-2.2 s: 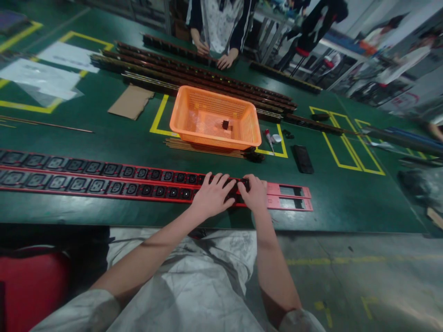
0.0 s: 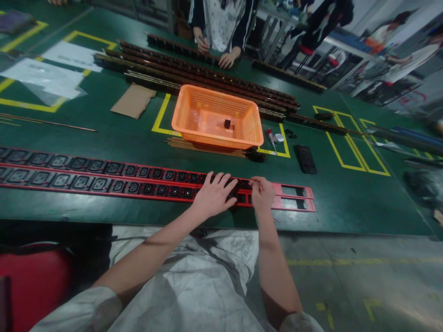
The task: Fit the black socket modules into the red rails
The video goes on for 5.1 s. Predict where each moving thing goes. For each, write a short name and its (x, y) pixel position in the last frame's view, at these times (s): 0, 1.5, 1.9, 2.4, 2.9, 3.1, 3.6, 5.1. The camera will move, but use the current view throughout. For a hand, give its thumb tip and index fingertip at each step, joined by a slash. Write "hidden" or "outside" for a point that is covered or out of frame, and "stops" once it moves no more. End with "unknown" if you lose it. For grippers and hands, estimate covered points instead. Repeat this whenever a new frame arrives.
black socket module: (259, 157) (259, 157) (259, 157) (261, 160) (260, 161) (261, 161) (262, 157) (258, 178)
right hand: (256, 182)/(250, 181) (251, 183)/(245, 183) (266, 162)/(266, 157) (260, 162)/(260, 159) (260, 164)/(259, 157) (260, 165)/(259, 158) (260, 163)/(259, 151) (252, 179)/(253, 174)

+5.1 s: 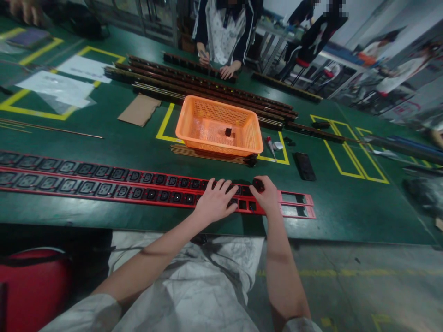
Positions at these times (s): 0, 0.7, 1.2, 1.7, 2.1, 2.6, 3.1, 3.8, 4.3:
black socket module: (251, 160) (251, 160) (251, 160) (251, 160) (251, 160) (251, 160) (251, 160) (256, 164) (272, 179)
right hand: (252, 186)/(253, 181) (250, 196)/(255, 189) (250, 196)/(255, 190) (251, 192)/(251, 188) (255, 192)/(252, 188) (256, 192)/(252, 187) (260, 165)/(262, 164) (253, 168)/(253, 162) (268, 185)/(270, 172)

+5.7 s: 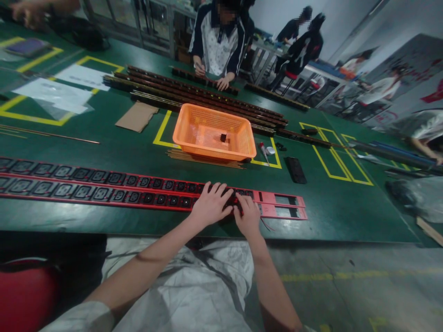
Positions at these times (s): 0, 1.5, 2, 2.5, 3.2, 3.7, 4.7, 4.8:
right hand: (236, 205)/(235, 194) (236, 209)/(233, 197) (235, 210)/(232, 200) (236, 207)/(236, 205) (237, 207)/(235, 203) (242, 201)/(240, 199) (246, 168)/(247, 164) (244, 168)/(246, 165)

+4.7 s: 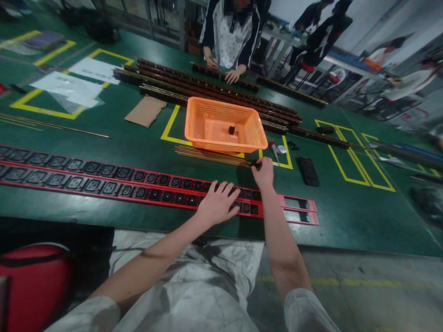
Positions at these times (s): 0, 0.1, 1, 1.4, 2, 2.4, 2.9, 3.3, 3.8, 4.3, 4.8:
black socket module: (257, 164) (256, 165) (268, 195) (265, 199) (262, 201) (262, 201) (259, 201) (259, 204) (256, 206) stops
right hand: (255, 167)/(255, 163) (253, 167)/(255, 164) (264, 195)/(267, 186) (259, 196)/(263, 188) (258, 197)/(261, 186) (259, 197)/(256, 190) (257, 201)/(256, 198) (254, 200)/(253, 201) (256, 200)/(253, 205) (251, 201)/(250, 205) (252, 204)/(249, 205)

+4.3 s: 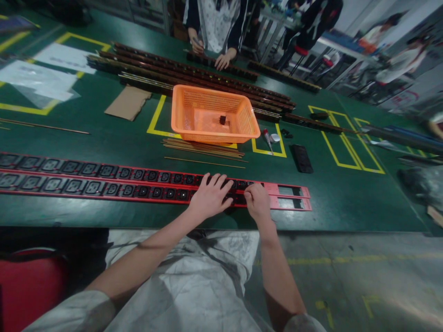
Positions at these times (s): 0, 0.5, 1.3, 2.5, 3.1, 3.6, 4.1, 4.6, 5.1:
right hand: (245, 191)/(244, 195) (245, 194)/(243, 196) (246, 191)/(244, 197) (251, 192)/(247, 195) (250, 189)/(248, 195) (245, 189)/(245, 196) (247, 191)/(247, 196) (249, 202)/(245, 193) (249, 202)/(242, 198)

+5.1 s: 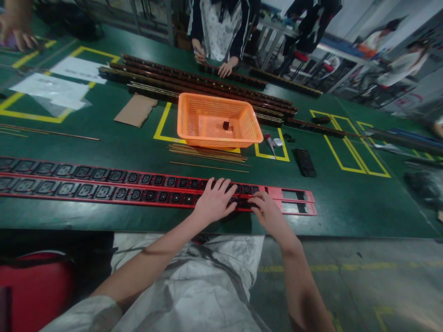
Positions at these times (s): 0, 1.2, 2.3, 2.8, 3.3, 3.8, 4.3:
black socket module: (253, 204) (257, 200) (263, 213) (263, 213) hidden hidden hidden
left hand: (236, 202)/(236, 187) (236, 202)/(236, 187) (237, 202)/(237, 187) (236, 187)/(238, 173) (234, 187)/(234, 172) stops
right hand: (253, 206)/(246, 202) (252, 206)/(248, 199) (252, 204)/(250, 196) (250, 189)/(249, 181) (253, 186)/(250, 177) (252, 186)/(251, 175) (250, 185)/(250, 170)

